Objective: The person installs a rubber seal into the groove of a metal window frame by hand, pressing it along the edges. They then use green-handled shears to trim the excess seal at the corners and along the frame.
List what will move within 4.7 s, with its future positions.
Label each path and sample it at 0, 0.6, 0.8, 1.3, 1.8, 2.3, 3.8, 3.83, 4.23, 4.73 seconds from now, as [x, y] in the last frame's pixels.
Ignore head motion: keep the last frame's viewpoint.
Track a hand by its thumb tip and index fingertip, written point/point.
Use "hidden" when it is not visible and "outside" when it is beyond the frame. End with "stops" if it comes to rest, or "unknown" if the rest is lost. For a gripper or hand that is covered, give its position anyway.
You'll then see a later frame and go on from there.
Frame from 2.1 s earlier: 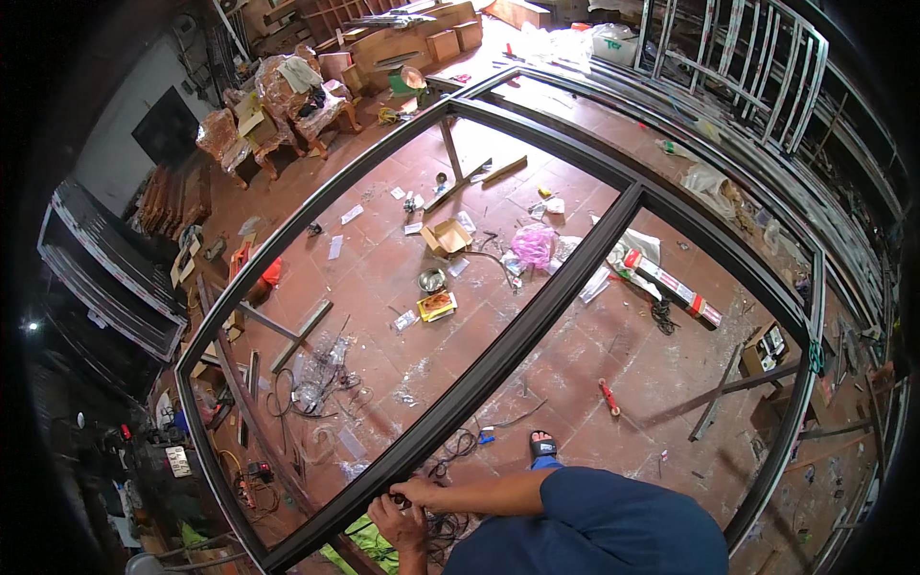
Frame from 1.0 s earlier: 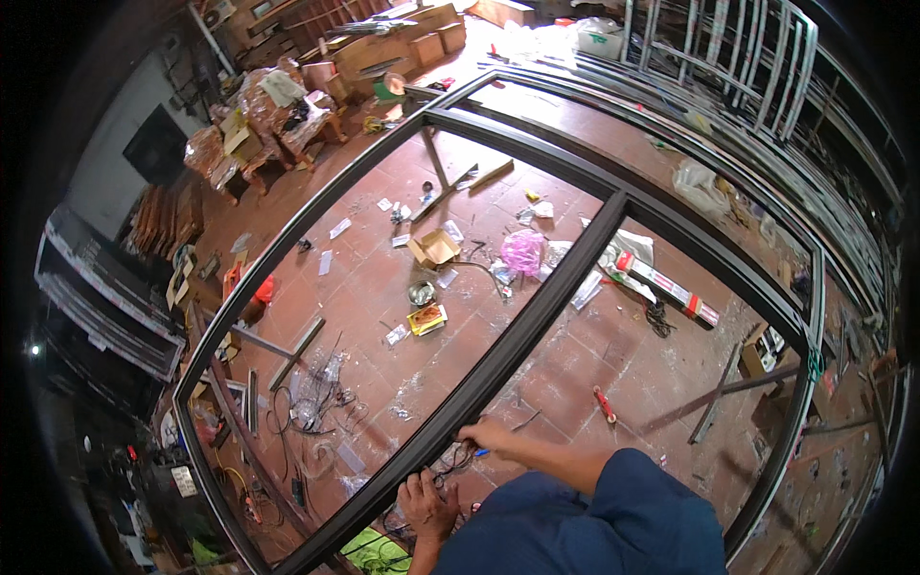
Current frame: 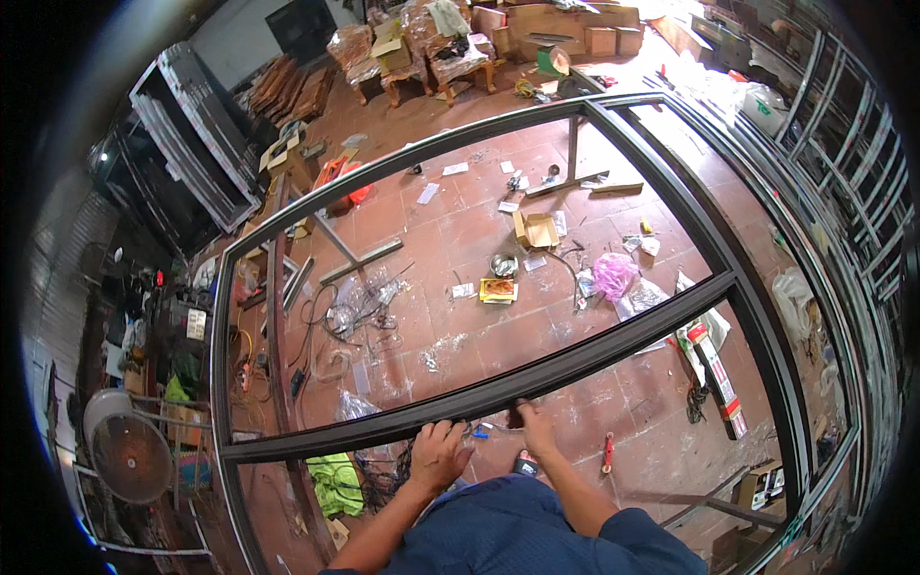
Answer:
black rubber seal strip: [486, 415] [379, 445] [346, 455] [339, 456] [341, 457] [336, 457] [336, 460] [341, 460] [347, 455] [324, 457]
left hand: [470, 450]/[464, 424] [339, 453]/[334, 450] [300, 463]/[288, 457] [309, 462]/[301, 459] [309, 459]/[297, 456] [310, 460]/[297, 457] [313, 464]/[306, 459] [323, 466]/[317, 461] [359, 463]/[359, 462] [307, 460]/[304, 455]
right hand: [520, 402]/[511, 411] [428, 434]/[422, 438] [402, 441]/[399, 444] [380, 443]/[378, 448] [385, 444]/[384, 445] [375, 446]/[372, 446] [365, 446]/[363, 446] [366, 446]/[364, 446] [360, 442]/[358, 443] [355, 445]/[353, 443]

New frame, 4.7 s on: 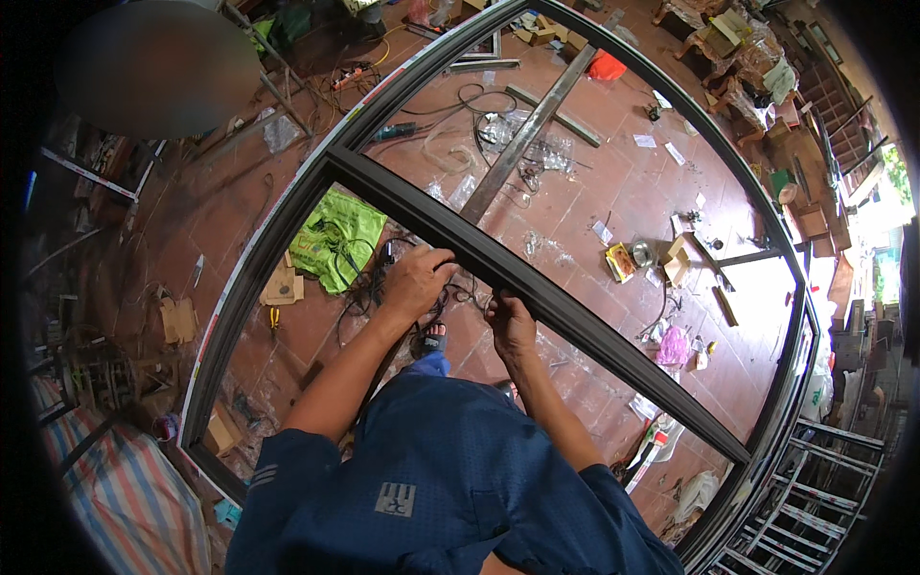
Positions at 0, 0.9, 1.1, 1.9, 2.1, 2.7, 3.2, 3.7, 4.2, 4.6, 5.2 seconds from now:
black rubber seal strip: [463, 276] [462, 268] [461, 269] [459, 272] [460, 272] [455, 267] [455, 271] [470, 281] [504, 304] [506, 303] [510, 310]
left hand: [454, 267]/[449, 257] [461, 264]/[457, 260] [459, 264]/[456, 261] [451, 265]/[454, 258] [450, 265]/[455, 257] [451, 268]/[451, 257] [449, 267]/[452, 253] [462, 284]/[468, 267] [498, 314]/[503, 295] [498, 314]/[501, 298] [507, 323]/[512, 313]
right hand: [503, 295]/[500, 289] [496, 287]/[492, 284] [493, 286]/[487, 284] [478, 277]/[472, 273] [476, 273]/[469, 271] [465, 270]/[460, 264] [459, 268]/[457, 262] [479, 278]/[472, 278] [510, 303]/[504, 303] stops

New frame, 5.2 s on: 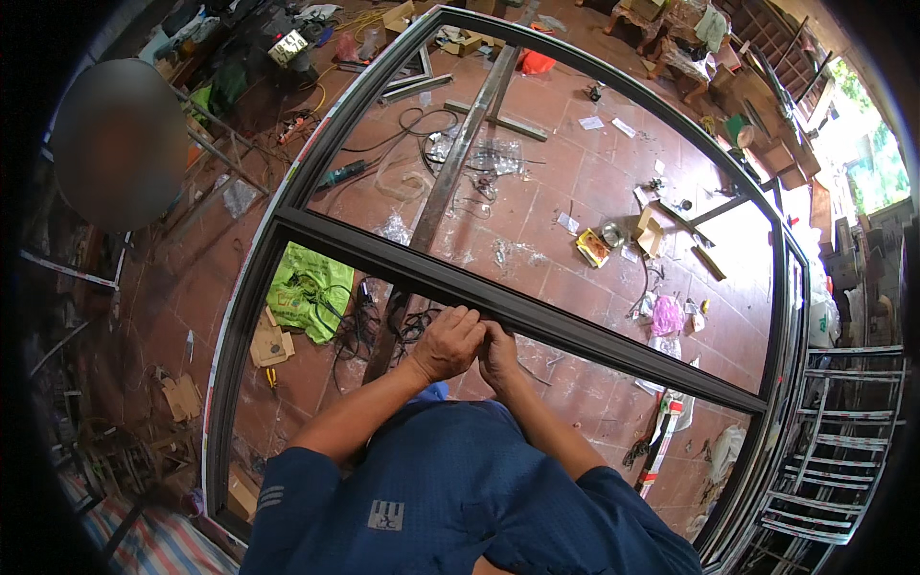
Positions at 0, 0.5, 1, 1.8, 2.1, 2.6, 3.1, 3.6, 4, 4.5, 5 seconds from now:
black rubber seal strip: [482, 325] [489, 329] [484, 327] [506, 337] [522, 341] [476, 323] [463, 321] [469, 318] [471, 320] [473, 320] [487, 326]
left hand: [479, 339]/[481, 328] [489, 346]/[487, 329] [485, 349]/[480, 327] [509, 364]/[506, 341] [520, 366]/[520, 343] [459, 333]/[459, 308] [457, 329]/[457, 310] [461, 328]/[461, 309] [460, 330]/[461, 310] [457, 331]/[460, 311] [476, 340]/[479, 318]
right hand: [483, 321]/[482, 319] [488, 324]/[486, 324] [488, 323]/[484, 320] [504, 329]/[498, 327] [528, 338]/[524, 334] [505, 329]/[499, 330] [471, 315]/[466, 315] [480, 316]/[476, 315] [488, 319]/[483, 317] [496, 323]/[491, 320] [503, 327]/[498, 325]

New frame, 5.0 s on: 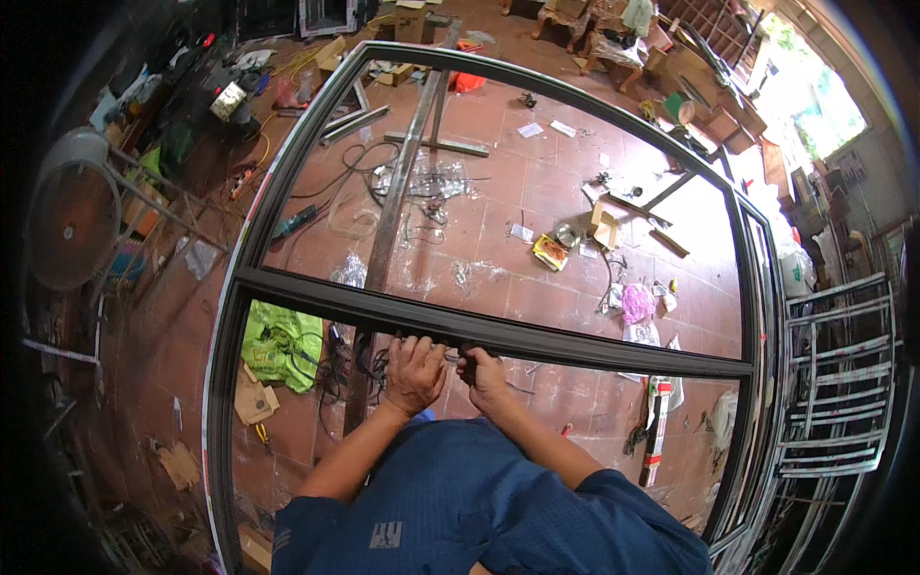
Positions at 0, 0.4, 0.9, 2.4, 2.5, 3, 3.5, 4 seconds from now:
black rubber seal strip: [453, 351] [466, 358] [489, 363] [627, 373] [616, 372] [523, 359] [550, 362] [447, 344]
left hand: [444, 367]/[442, 345] [463, 371]/[461, 350] [486, 378]/[484, 355] [515, 390]/[525, 358] [516, 394]/[525, 362] [528, 396]/[536, 360] [536, 385]/[535, 359] [426, 350]/[425, 343]
right hand: [469, 349]/[464, 348] [474, 352]/[468, 352] [490, 355]/[487, 355] [716, 374]/[706, 374] [715, 367]/[706, 366] [723, 350]/[720, 349] [636, 360]/[618, 356] [600, 356]/[584, 362]

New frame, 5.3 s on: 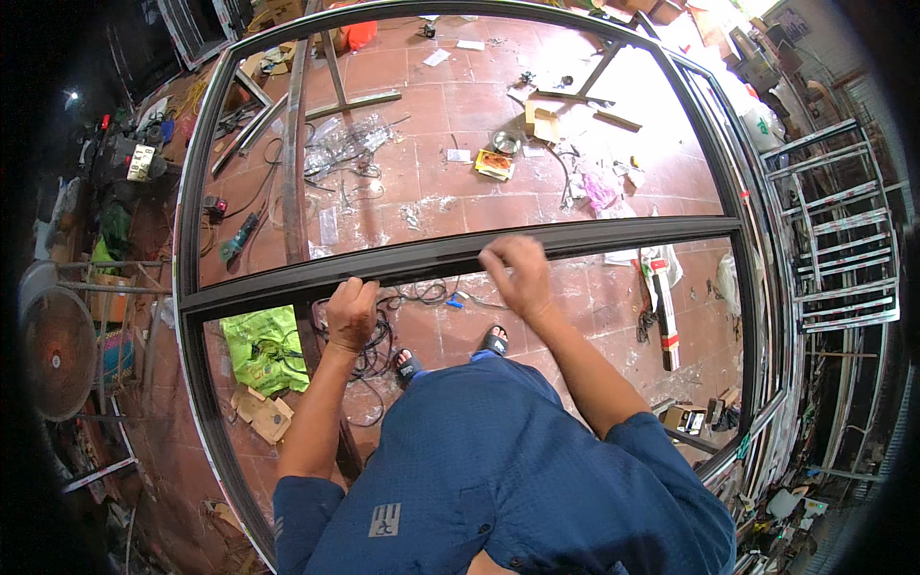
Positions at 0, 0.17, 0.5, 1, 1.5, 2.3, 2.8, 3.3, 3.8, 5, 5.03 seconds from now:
black rubber seal strip: [385, 292] [387, 291] [398, 286] [490, 268] [552, 256] [558, 254] [569, 256] [589, 258] [510, 274] [358, 330] [359, 330]
left hand: [372, 292]/[373, 287] [372, 292]/[371, 288] [366, 293]/[366, 288] [352, 292]/[351, 286] [326, 291]/[325, 286] [333, 290]/[317, 294] [322, 296]/[310, 295] [326, 302]/[315, 297] [342, 301]/[327, 290] [379, 340]/[369, 337] [378, 333]/[365, 332]
right hand: [471, 274]/[474, 251] [410, 334]/[399, 301] [439, 318]/[429, 285] [605, 271]/[604, 253] [662, 255]/[663, 243] [671, 251]/[676, 241] [684, 236]/[699, 233] [709, 238]/[720, 234] [705, 247]/[703, 246] [427, 320]/[464, 274] [420, 322]/[456, 274]

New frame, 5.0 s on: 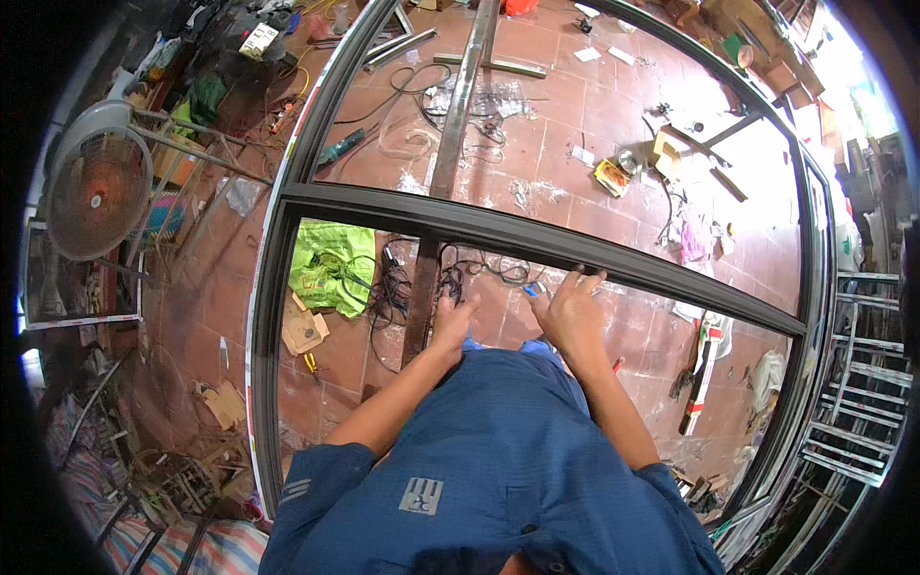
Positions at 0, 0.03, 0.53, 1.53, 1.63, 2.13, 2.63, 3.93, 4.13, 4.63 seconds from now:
black rubber seal strip: [453, 280] [452, 280] [446, 276] [403, 299] [401, 301] [391, 310] [381, 310] [390, 306] stops
left hand: [475, 298]/[458, 290] [472, 290]/[454, 283] [452, 289]/[467, 295] [384, 227]/[379, 221] [385, 227]/[379, 222] [371, 237]/[369, 233] stops
right hand: [539, 298]/[588, 268] [531, 297]/[581, 265] [489, 292]/[515, 246] [482, 238]/[473, 242] [482, 238]/[471, 242] [455, 247]/[444, 247] [432, 258]/[426, 256] [427, 248]/[422, 245] [419, 253]/[416, 249] [411, 253]/[409, 253]

